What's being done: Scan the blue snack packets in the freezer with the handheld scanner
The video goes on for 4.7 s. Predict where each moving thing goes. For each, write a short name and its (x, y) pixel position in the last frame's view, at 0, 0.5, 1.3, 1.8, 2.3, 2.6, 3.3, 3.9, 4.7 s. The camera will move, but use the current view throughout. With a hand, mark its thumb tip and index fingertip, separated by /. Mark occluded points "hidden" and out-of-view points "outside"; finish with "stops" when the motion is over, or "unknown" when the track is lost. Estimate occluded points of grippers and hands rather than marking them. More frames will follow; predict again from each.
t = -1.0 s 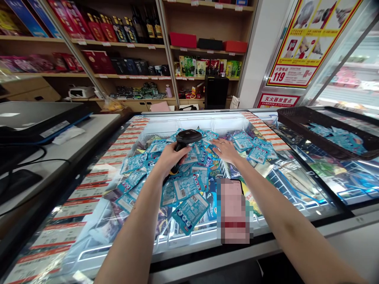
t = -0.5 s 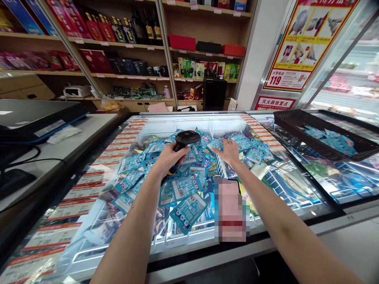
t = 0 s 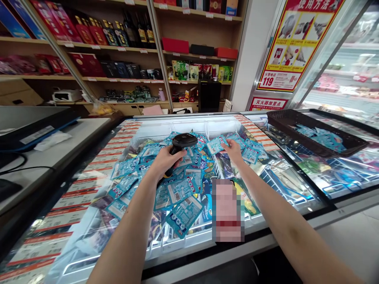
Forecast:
black handheld barcode scanner: (183, 142) (190, 146) (193, 148) (189, 144) (178, 138) (175, 138) (167, 136) (173, 138) (180, 142)
blue snack packet: (217, 145) (221, 141) (221, 141) (222, 141) (237, 144) (240, 144) stops
blue snack packet: (181, 189) (181, 189) (181, 189) (181, 189) (181, 189) (181, 189) (181, 189) (196, 180) (208, 164)
left hand: (187, 152)/(183, 155) (192, 156)/(187, 159) (194, 159)/(188, 163) (192, 156)/(188, 157) (182, 150)/(179, 152) (181, 149)/(177, 151) (175, 147)/(172, 150) (179, 149)/(175, 151) (184, 154)/(180, 156)
right hand: (222, 143)/(224, 141) (226, 142)/(230, 141) (226, 142)/(229, 140) (227, 142)/(231, 137) (247, 142)/(246, 139) (245, 146)/(246, 142) (202, 171)/(202, 166) (201, 168)/(205, 161) (208, 162)/(213, 153)

